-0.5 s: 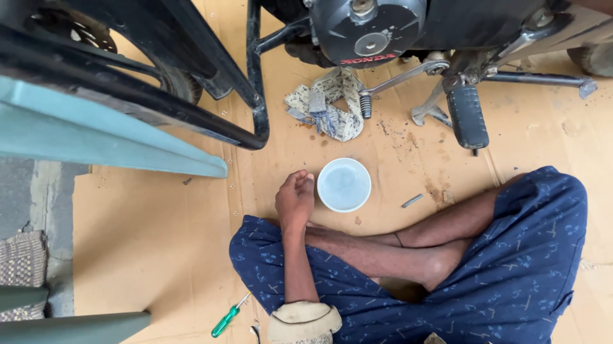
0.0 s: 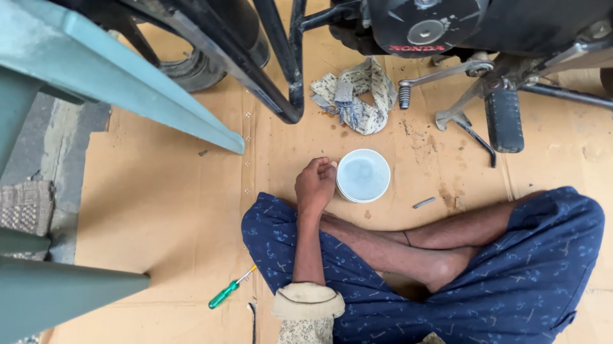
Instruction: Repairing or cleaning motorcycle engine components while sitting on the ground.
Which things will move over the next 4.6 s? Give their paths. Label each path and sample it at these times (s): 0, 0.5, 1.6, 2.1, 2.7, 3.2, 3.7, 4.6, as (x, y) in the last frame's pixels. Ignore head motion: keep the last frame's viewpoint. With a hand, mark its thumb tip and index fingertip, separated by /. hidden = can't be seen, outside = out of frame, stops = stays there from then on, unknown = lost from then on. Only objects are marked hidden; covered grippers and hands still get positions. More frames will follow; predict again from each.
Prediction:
long black bristle cleaning brush: hidden hidden (358, 181) (365, 179) (370, 183) (378, 189) (389, 191) outside
left hand: (332, 166)/(326, 162) (332, 168)/(332, 166) (328, 163)/(329, 162) (332, 164)/(332, 160) (326, 161)/(330, 161) (327, 159)/(331, 159) (317, 154)/(327, 157) (325, 162)/(324, 159)

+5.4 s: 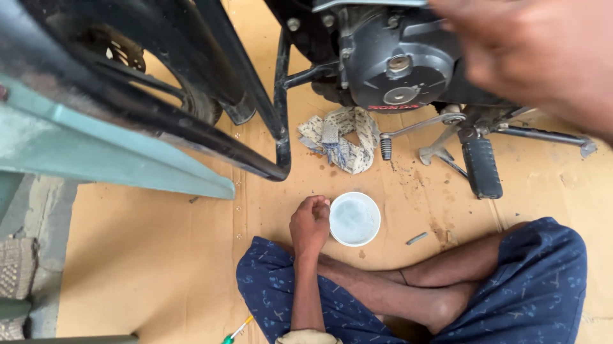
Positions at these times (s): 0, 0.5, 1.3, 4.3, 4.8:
right hand: (464, 25)/(439, 12) (413, 38)/(406, 31) (452, 32)/outside unknown

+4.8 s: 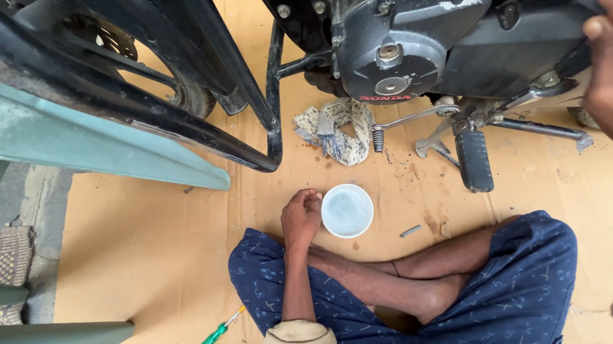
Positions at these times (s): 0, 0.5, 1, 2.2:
right hand: (577, 32)/(567, 21) (576, 48)/(552, 27) (564, 36)/(550, 9) (385, 33)/(383, 30)

